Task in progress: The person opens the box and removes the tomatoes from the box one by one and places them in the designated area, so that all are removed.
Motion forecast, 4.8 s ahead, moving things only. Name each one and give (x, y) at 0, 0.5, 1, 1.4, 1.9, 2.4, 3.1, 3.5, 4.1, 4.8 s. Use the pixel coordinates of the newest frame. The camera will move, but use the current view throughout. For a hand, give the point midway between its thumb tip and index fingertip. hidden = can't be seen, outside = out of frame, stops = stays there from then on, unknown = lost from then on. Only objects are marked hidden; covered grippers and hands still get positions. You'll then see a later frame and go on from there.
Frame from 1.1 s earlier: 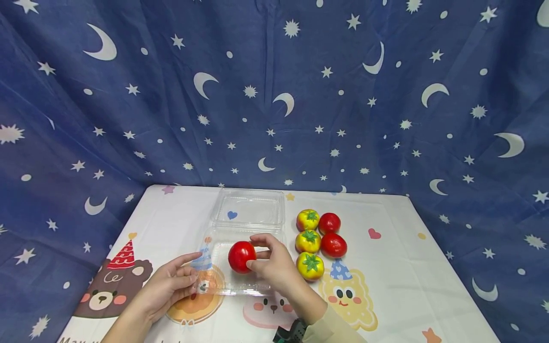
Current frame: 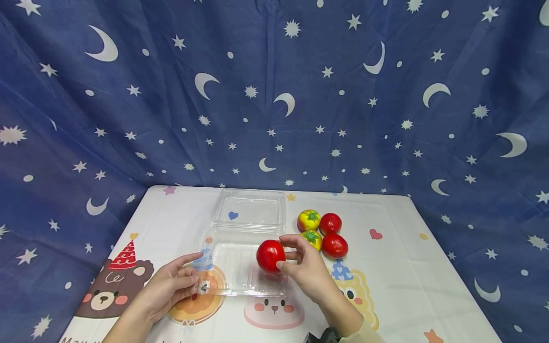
red tomato: (271, 256) (284, 255) (300, 253) (312, 253) (327, 253) (337, 257) (340, 267) stops
right hand: (277, 250) (291, 249) (307, 248) (319, 248) (334, 248) (343, 251) (345, 260) stops

